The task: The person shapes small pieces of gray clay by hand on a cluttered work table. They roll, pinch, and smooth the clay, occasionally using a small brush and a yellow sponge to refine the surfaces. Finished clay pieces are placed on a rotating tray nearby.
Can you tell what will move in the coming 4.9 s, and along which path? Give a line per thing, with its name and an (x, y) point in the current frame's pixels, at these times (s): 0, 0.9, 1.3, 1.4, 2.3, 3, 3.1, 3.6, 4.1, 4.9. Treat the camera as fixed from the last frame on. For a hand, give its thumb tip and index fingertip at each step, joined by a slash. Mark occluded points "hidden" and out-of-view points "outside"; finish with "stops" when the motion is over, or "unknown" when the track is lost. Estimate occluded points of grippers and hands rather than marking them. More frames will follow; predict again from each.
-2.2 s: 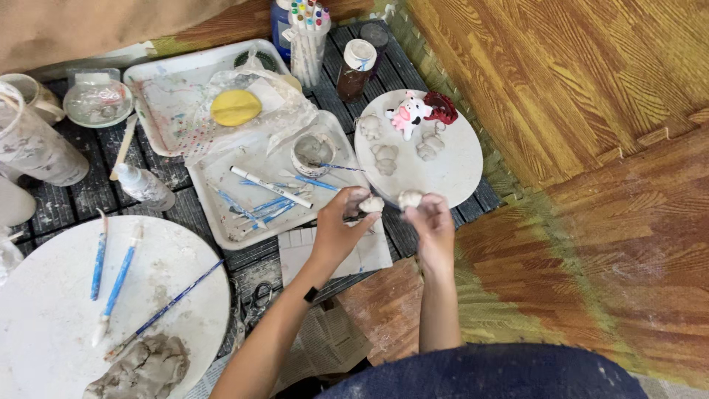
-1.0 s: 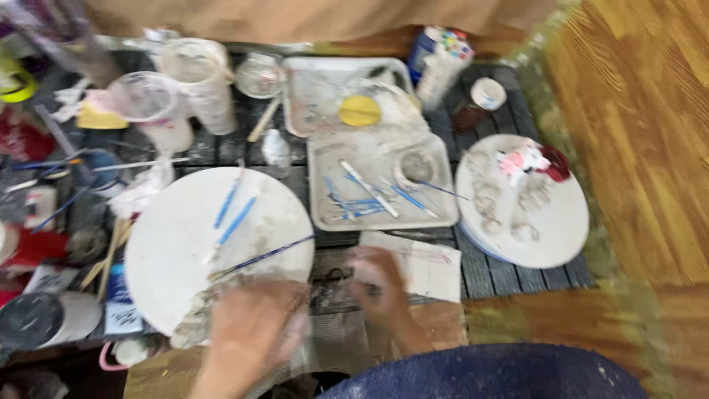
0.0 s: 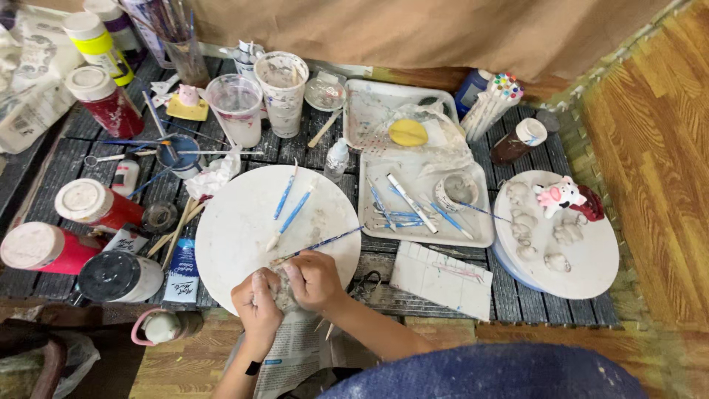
large lump of gray clay: (281, 292) (338, 245) (392, 190) (410, 197) (495, 272) (499, 282) (496, 280) (487, 280) (452, 256) (276, 206)
thin dark blue paintbrush: (321, 243) (321, 243) (321, 243) (321, 243) (321, 243) (226, 105) (223, 89) (239, 91) stops
pair of blue sculpting tools: (289, 206) (289, 206) (296, 197) (296, 193) (296, 197) (188, 86) (168, 63) (395, 189) (417, 207) (417, 207)
left hand: (259, 272)/(276, 287) (251, 270)/(240, 252) (289, 214)/(283, 185) (284, 210)/(280, 190) (293, 207)/(281, 205) (229, 116)/(207, 115) (215, 90)/(193, 83) (386, 197)/(379, 188) (355, 220)/(359, 198) (276, 224)/(248, 194)
right hand: (288, 264)/(286, 267) (307, 255)/(314, 223) (394, 167)/(399, 155) (418, 180)/(425, 165) (517, 260)/(528, 246) (522, 272)/(532, 260) (515, 270)/(523, 258) (506, 268)/(515, 257) (449, 245)/(466, 225) (313, 235)/(316, 221)

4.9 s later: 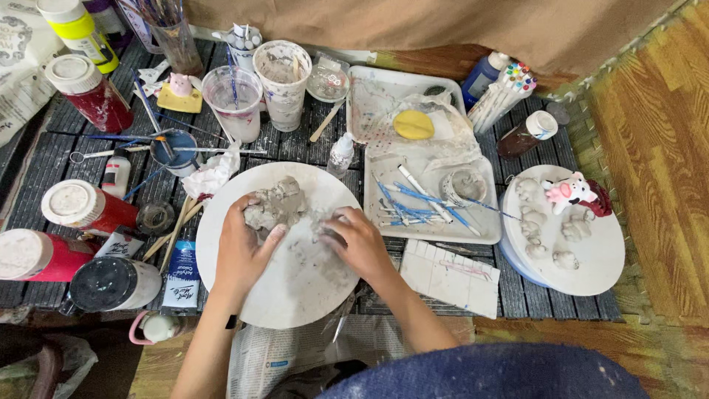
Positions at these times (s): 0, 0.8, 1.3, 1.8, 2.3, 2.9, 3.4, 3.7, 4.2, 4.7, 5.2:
small gray clay figure: (565, 259) (565, 259) (565, 259) (565, 259) (565, 259) (565, 259) (565, 259) (565, 259) (565, 259) (566, 276) (413, 279)
large lump of gray clay: (276, 206) (269, 216) (268, 204) (288, 211) (300, 207) (306, 219) (297, 212) (311, 219) (310, 225) stops
left hand: (281, 229)/(251, 199) (275, 235)/(254, 192) (285, 199)/(261, 187) (302, 215)/(279, 193) (318, 229)/(295, 202) (311, 242)/(300, 197) (300, 234)/(296, 198) (322, 248)/(297, 178) (526, 270)/(528, 266) (536, 282)/(538, 266) (423, 293)/(428, 264)
right hand: (319, 239)/(322, 225) (276, 229)/(275, 193) (270, 219)/(273, 198) (289, 252)/(289, 181) (365, 232)/(370, 208) (344, 241)/(347, 204) (302, 223)/(301, 194) (319, 238)/(338, 188) (577, 291)/(579, 286) (557, 281)/(572, 271) (422, 286)/(404, 275)

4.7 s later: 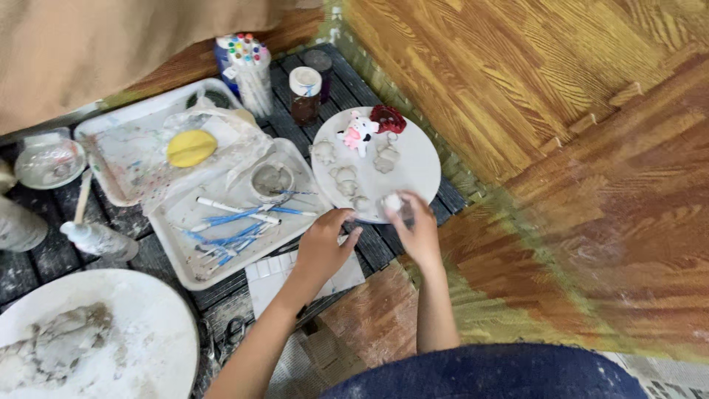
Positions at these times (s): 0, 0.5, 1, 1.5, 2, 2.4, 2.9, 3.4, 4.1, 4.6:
small gray clay figure: (392, 203) (244, 309) outside outside (131, 390) stops
round yellow sponge: (191, 147) (191, 147) (191, 147) (194, 135) (133, 154) outside outside outside outside outside
left hand: (361, 232)/(355, 215) (240, 331)/(227, 300) outside outside outside outside outside outside outside outside
right hand: (389, 211)/(398, 194) (261, 306)/(246, 302) (203, 355)/(195, 346) (201, 146)/(197, 132) (130, 147)/(141, 122) (18, 322)/outside outside outside outside outside

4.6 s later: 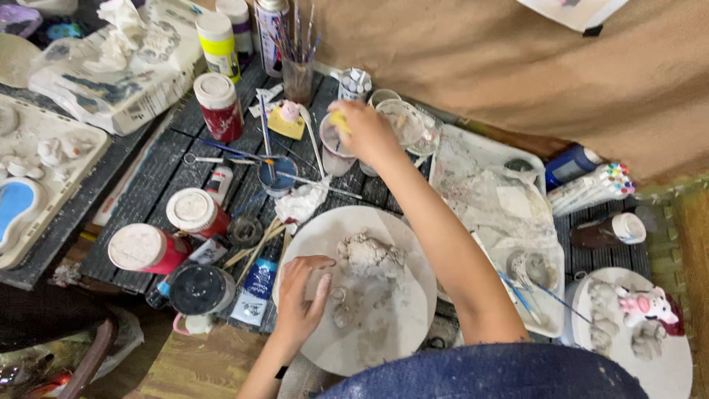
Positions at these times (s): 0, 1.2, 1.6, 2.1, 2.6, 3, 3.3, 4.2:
small gray clay figure: (339, 296) (363, 291) (358, 296) (357, 301) (358, 296) (359, 298) (357, 296) (364, 305)
round yellow sponge: (339, 122) (412, 334) (406, 342) (414, 337) (407, 325) (415, 334) (411, 335) (428, 341)
left hand: (330, 278)/(330, 263) (358, 296)/(365, 280) (353, 303)/(359, 286) (360, 315)/(360, 290) (360, 312)/(357, 291) (363, 313)/(358, 295) (359, 308)/(356, 291) (359, 311)/(365, 290)
right hand: (338, 125)/(331, 109) (385, 316)/(393, 307) (379, 319)/(380, 323) (382, 320)/(386, 321) (376, 323)/(377, 327) (388, 318)/(391, 320) (384, 319)/(388, 322) (388, 323)/(397, 322)

